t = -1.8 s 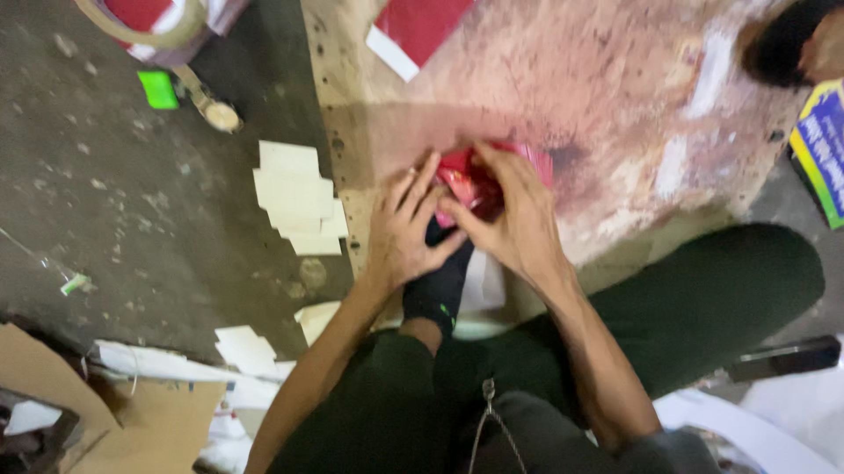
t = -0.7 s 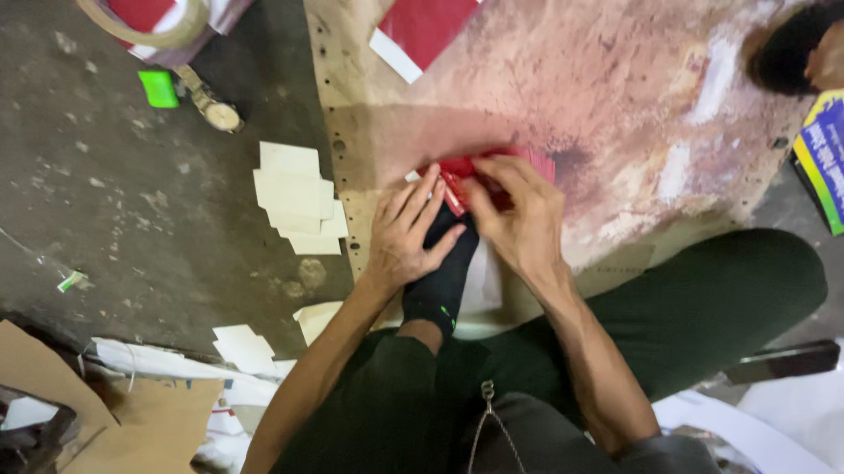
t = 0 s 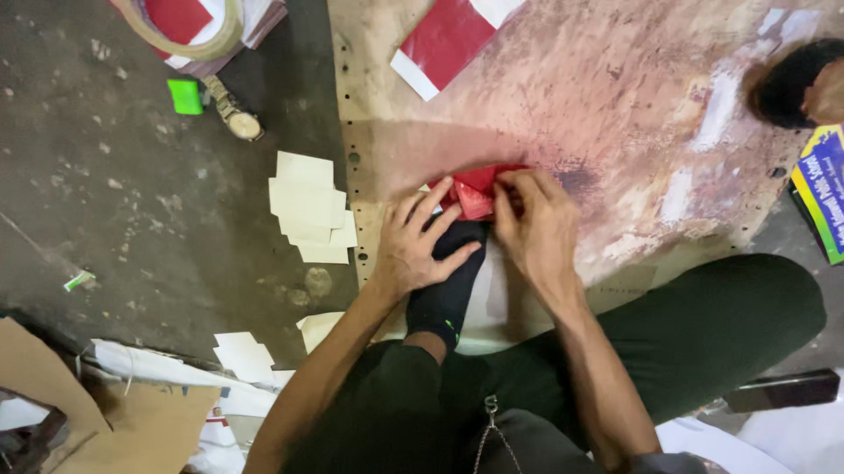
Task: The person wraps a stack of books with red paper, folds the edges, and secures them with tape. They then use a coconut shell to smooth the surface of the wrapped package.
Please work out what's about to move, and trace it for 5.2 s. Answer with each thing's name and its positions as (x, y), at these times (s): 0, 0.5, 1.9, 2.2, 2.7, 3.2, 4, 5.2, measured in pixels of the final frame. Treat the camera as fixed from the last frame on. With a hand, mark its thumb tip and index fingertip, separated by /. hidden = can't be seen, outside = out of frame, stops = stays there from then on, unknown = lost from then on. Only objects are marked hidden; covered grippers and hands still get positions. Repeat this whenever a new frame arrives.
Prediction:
stack of glossy red paper wrappers: (485, 190) (492, 185) (493, 176) (495, 182) (500, 185) (501, 183) (515, 181) (574, 214)
red paper wrapper with white ends: (447, 38) (447, 38) (447, 38) (447, 38) (447, 38) (447, 38) (447, 38) (526, 90)
left hand: (475, 235)/(460, 195) (461, 219)/(450, 184) (440, 204)/(448, 179) (437, 210)/(451, 180) (445, 201)/(442, 168) (501, 247)/(502, 180) (508, 251)/(514, 176) (489, 89)/(456, 50)
right hand: (495, 181)/(501, 163) (466, 194)/(491, 156) (471, 195)/(498, 166) (473, 192)/(495, 172) (484, 185)/(497, 163) (523, 191)/(545, 172) (533, 183)/(550, 161) (561, 123)/(606, 70)

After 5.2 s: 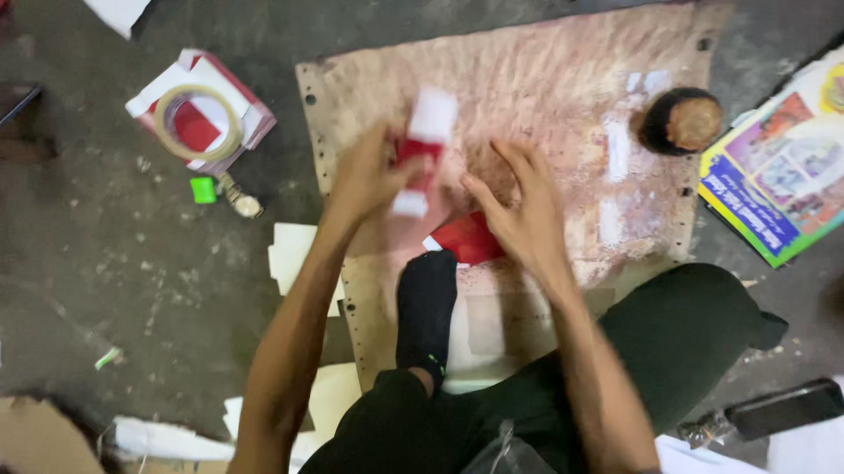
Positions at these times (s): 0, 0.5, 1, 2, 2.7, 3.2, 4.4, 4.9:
stack of glossy red paper wrappers: (472, 237) (472, 237) (475, 236) (446, 230) (435, 214) (429, 213) (438, 222) (430, 228)
red paper wrapper with white ends: (421, 155) (431, 250) (447, 242) hidden hidden hidden hidden hidden
left hand: (427, 168)/(400, 145) (436, 258)/(430, 232) (430, 241)/(445, 217) (430, 271)/(441, 243) (436, 279)/(439, 241) (437, 283)/(438, 242) stops
right hand: (473, 181)/(497, 143) (462, 246)/(474, 254) (461, 248)/(475, 261) (468, 241)/(480, 216) (457, 248)/(474, 215) (453, 244)/(473, 205) (479, 231)/(487, 217) (455, 240)/(469, 224)

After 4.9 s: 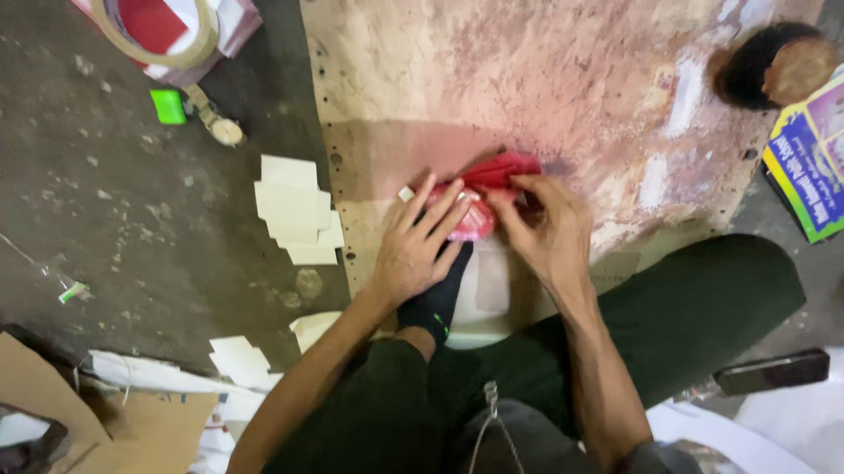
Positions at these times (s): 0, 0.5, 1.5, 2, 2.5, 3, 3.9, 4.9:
stack of glossy red paper wrappers: (484, 188) (484, 193) (485, 194) (483, 194) (482, 189) (482, 186) (479, 170) (477, 183)
left hand: (458, 238)/(468, 195) (454, 235)/(461, 190) (460, 234)/(466, 200) (455, 233)/(457, 194) (453, 229)/(458, 194) (455, 229)/(456, 188) (451, 227)/(454, 185) (448, 227)/(444, 186)
right hand: (492, 189)/(511, 171) (504, 182)/(519, 161) (487, 199)/(512, 168) (485, 200)/(497, 191) (504, 178)/(517, 162) (505, 172)/(513, 160) (486, 181)/(503, 156) (496, 171)/(502, 156)

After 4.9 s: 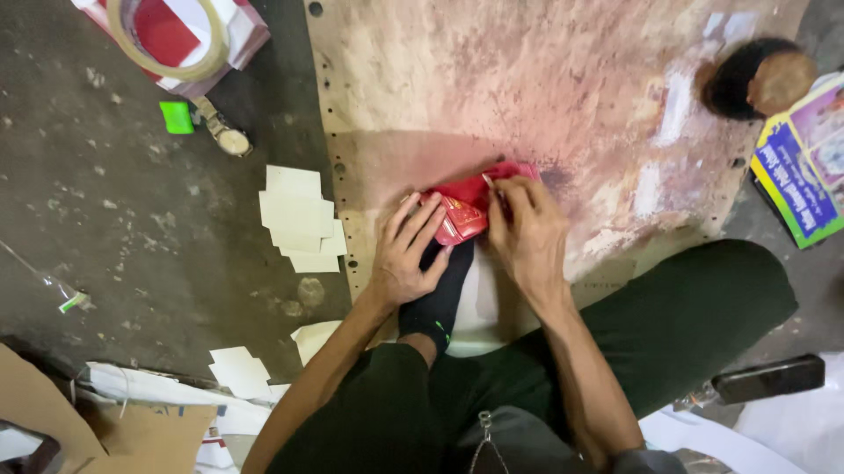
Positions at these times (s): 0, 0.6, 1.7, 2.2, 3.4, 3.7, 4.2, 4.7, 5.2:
stack of glossy red paper wrappers: (472, 199) (478, 185) (474, 205) (476, 200) (472, 192) (476, 192) (486, 187) (492, 185) (492, 193)
left hand: (445, 241)/(441, 201) (446, 242)/(441, 201) (447, 242)/(440, 203) (448, 242)/(443, 204) (436, 232)/(437, 201) (434, 230)/(435, 196) (436, 233)/(436, 198) (455, 176)/(444, 157) (474, 206)/(454, 159)
right hand: (491, 187)/(496, 173) (462, 213)/(481, 177) (480, 191)/(480, 177) (482, 190)/(485, 177) (471, 185)/(479, 171) (460, 205)/(476, 176) (446, 220)/(470, 177) (467, 216)/(474, 193) (519, 193)/(537, 183)

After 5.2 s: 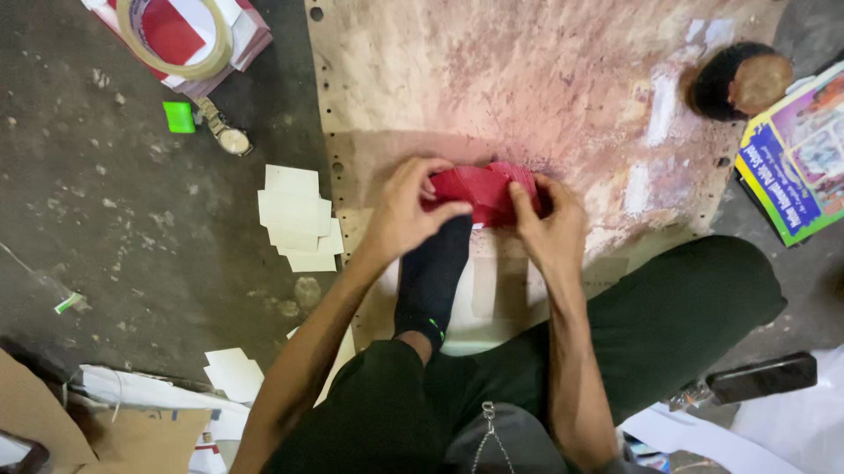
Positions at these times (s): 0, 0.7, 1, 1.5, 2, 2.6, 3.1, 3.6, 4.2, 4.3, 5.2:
stack of glossy red paper wrappers: (481, 192) (473, 203) (484, 220) (483, 217) (475, 205) (469, 193) (467, 220) (473, 204) (477, 201) (471, 178) (472, 202)
left hand: (464, 204)/(444, 159) (492, 209)/(501, 199) (486, 217)/(488, 208) (474, 227)/(484, 185) (466, 221)/(464, 150) (464, 211)/(452, 176) (445, 197)/(447, 172) (447, 187)/(452, 179) (455, 188)/(454, 161) (456, 187)/(458, 165) (464, 220)/(458, 193)
right hand: (508, 191)/(526, 182) (502, 194)/(508, 165) (519, 192)/(528, 175) (575, 193)/(612, 161) (492, 251)/(548, 166) (451, 240)/(509, 164) (455, 246)/(495, 184) (474, 238)/(480, 194) (460, 241)/(488, 181) (479, 234)/(484, 177) (513, 189)/(510, 159)

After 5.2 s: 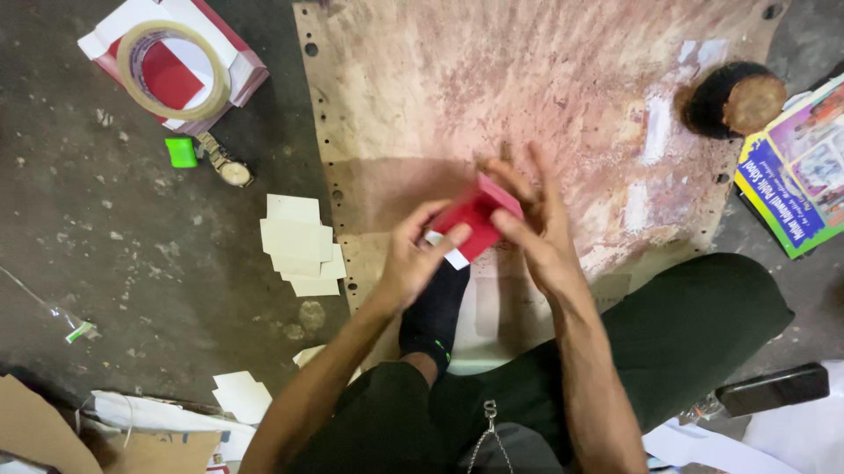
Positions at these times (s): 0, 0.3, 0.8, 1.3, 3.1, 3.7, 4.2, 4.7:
stack of glossy red paper wrappers: (473, 220) (467, 215) (461, 222) (484, 195) outside stops
roll of clear tape: (173, 70) (173, 70) (173, 70) (173, 70) (173, 70) (138, 98) (121, 86) outside
stack of red and white flat cartons: (175, 63) (175, 63) (175, 63) (175, 63) (175, 63) (175, 63) (154, 39) (119, 70)
left hand: (468, 234)/(462, 207) (454, 217)/(460, 183) (458, 216)/(472, 201) (461, 212)/(472, 197) outside (128, 25)/(119, 31) (112, 38)/(136, 45) (97, 56)/(107, 44)
right hand: (516, 204)/(514, 173) (485, 221)/(508, 176) (474, 214)/(500, 166) (494, 199)/(533, 141) (511, 212)/(541, 179) (208, 150)/(179, 59) (188, 133)/(167, 58) (212, 38)/outside

